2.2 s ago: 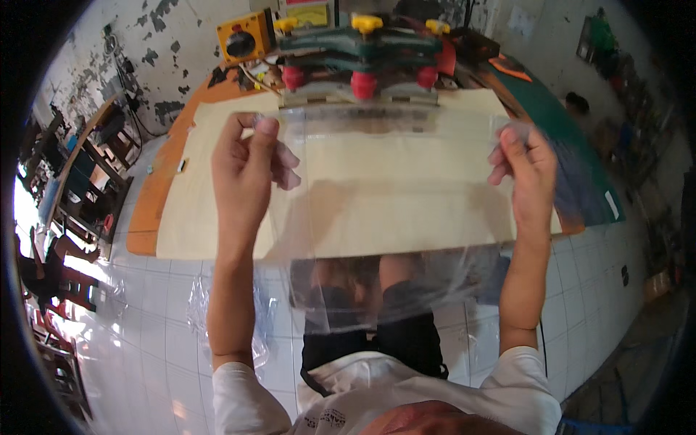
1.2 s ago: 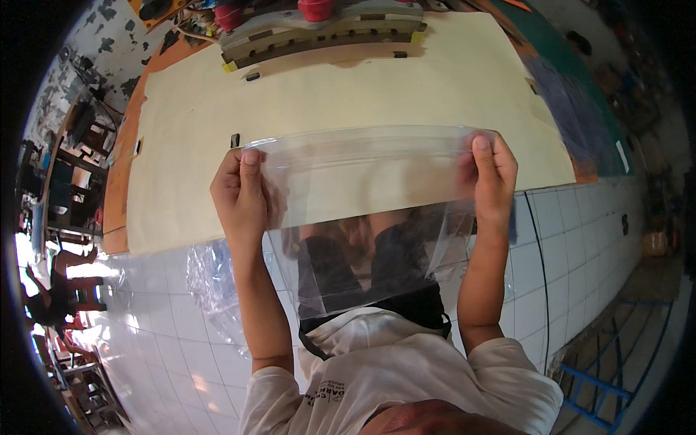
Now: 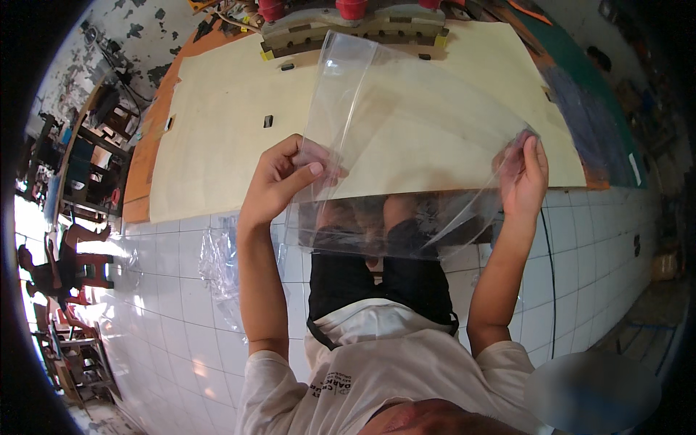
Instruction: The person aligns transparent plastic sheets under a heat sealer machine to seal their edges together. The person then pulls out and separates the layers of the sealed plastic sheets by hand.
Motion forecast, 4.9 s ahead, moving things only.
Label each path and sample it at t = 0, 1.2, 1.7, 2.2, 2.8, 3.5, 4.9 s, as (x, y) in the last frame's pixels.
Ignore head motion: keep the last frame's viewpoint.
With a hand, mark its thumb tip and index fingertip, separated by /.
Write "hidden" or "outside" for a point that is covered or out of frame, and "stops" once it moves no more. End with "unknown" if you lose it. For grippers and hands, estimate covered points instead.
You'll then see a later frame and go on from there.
clear sealed plastic bag: (405, 158) (227, 281) (236, 291) (234, 295) (242, 289) (242, 289) hidden
left hand: (320, 168)/(326, 154) (166, 272)/(166, 267) (188, 296)/(190, 294) (198, 301)/(200, 301) (294, 290)/(289, 283) (285, 321)/(283, 316) (238, 198)/(237, 187)
right hand: (537, 137)/(525, 133) (460, 125)/(447, 128) (446, 133)/(435, 140) (445, 132)/(437, 138) (448, 138)/(440, 144) (457, 170)/(469, 167) (431, 171)/(421, 167)

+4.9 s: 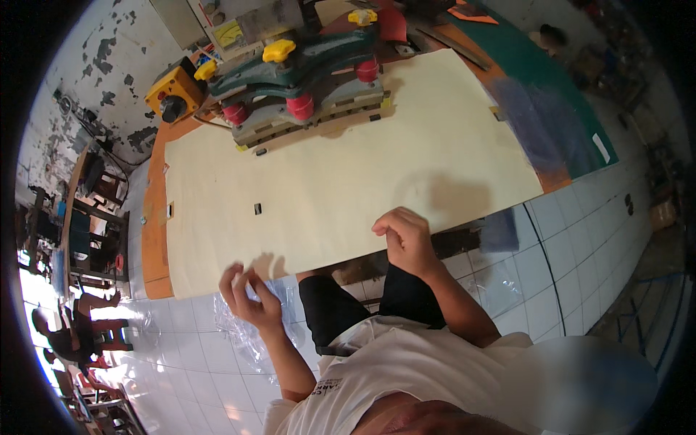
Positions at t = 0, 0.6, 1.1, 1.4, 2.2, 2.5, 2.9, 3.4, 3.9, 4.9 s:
left hand: (250, 277)/(248, 270) (274, 222)/(264, 204) (223, 145)/(222, 135) (227, 140)/(226, 133) (237, 141)/(234, 135) stops
right hand: (394, 227)/(384, 228) (394, 226)/(384, 229) (395, 222)/(385, 225) (376, 227)/(367, 225) (265, 196)/(260, 159) (265, 198)/(259, 158) (266, 192)/(260, 159) (266, 195)/(250, 180) (279, 188)/(251, 187) (270, 201)/(248, 200)

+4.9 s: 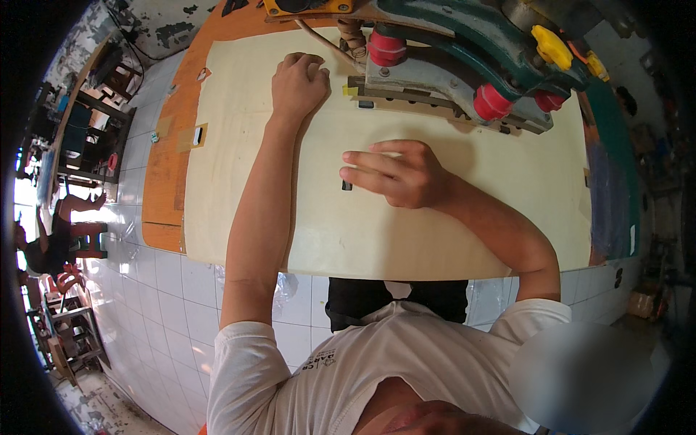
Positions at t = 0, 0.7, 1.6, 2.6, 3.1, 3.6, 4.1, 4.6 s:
left hand: (321, 71)/(320, 60) (322, 72)/(320, 61) (324, 70)/(321, 61) (317, 69)/(314, 61) (318, 73)/(314, 64) (317, 71)/(313, 63) (305, 69)/(305, 60) (307, 66)/(305, 57)
right hand: (373, 182)/(348, 174) (355, 160)/(353, 121) (376, 157)/(370, 126) (507, 151)/(506, 134) (504, 152)/(505, 134) stops

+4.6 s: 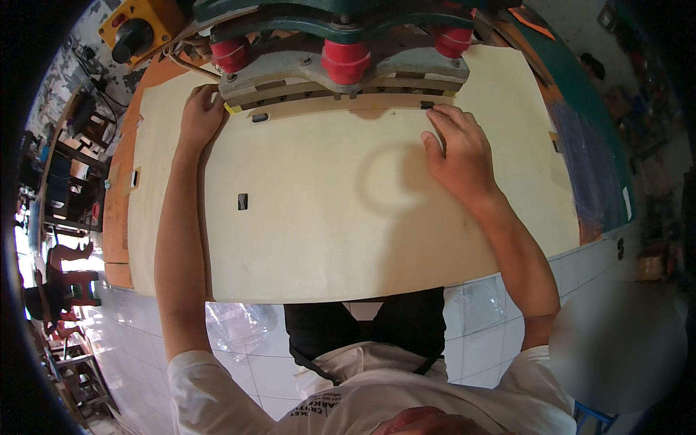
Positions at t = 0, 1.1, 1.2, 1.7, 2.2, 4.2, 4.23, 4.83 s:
right hand: (430, 137)/(434, 115) (431, 137)/(430, 114) (433, 137)/(432, 114) (432, 137)/(431, 116) (411, 152)/(407, 125) (358, 156)/(371, 113) stops

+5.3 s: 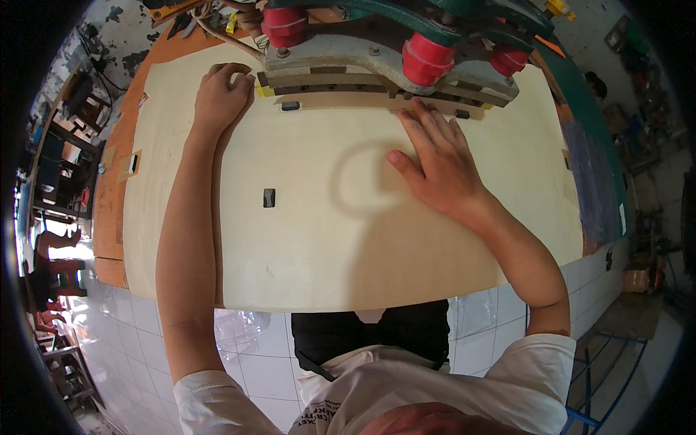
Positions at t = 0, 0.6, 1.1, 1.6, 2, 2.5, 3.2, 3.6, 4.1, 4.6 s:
right hand: (395, 154)/(409, 113) (395, 157)/(408, 118) (394, 156)/(404, 113) (395, 157)/(404, 115) (398, 157)/(406, 118) (395, 156)/(405, 115) (411, 149)/(416, 150) (594, 118)/(586, 111) (582, 214)/(589, 204) (592, 205)/(594, 210)

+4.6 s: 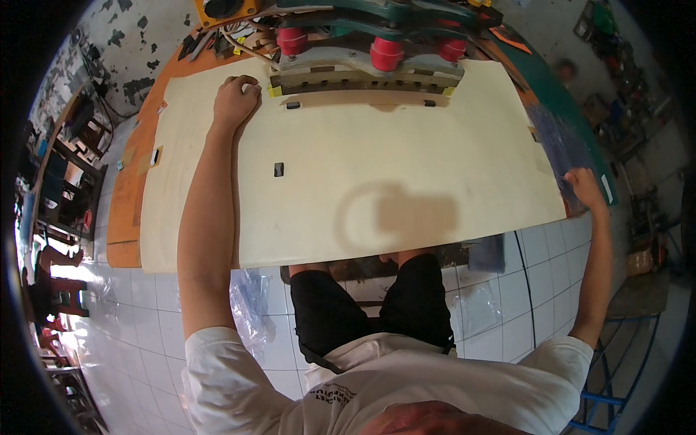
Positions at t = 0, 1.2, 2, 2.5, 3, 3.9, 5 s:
transparent plastic sheet: (565, 154) (563, 156) (561, 156) (564, 156) (575, 155) (580, 157) (632, 222)
left hand: (254, 86)/(253, 83) (253, 87)/(252, 83) (253, 86)/(250, 82) (252, 87)/(250, 84) (251, 87)/(250, 82) (249, 87)/(248, 83) (229, 118)/(224, 122)
right hand: (567, 173)/(571, 178) (574, 176)/(578, 181) (585, 176)/(582, 182) (596, 163)/(595, 172) (612, 134)/(614, 145) (615, 123)/(617, 125) (590, 184)/(590, 172)

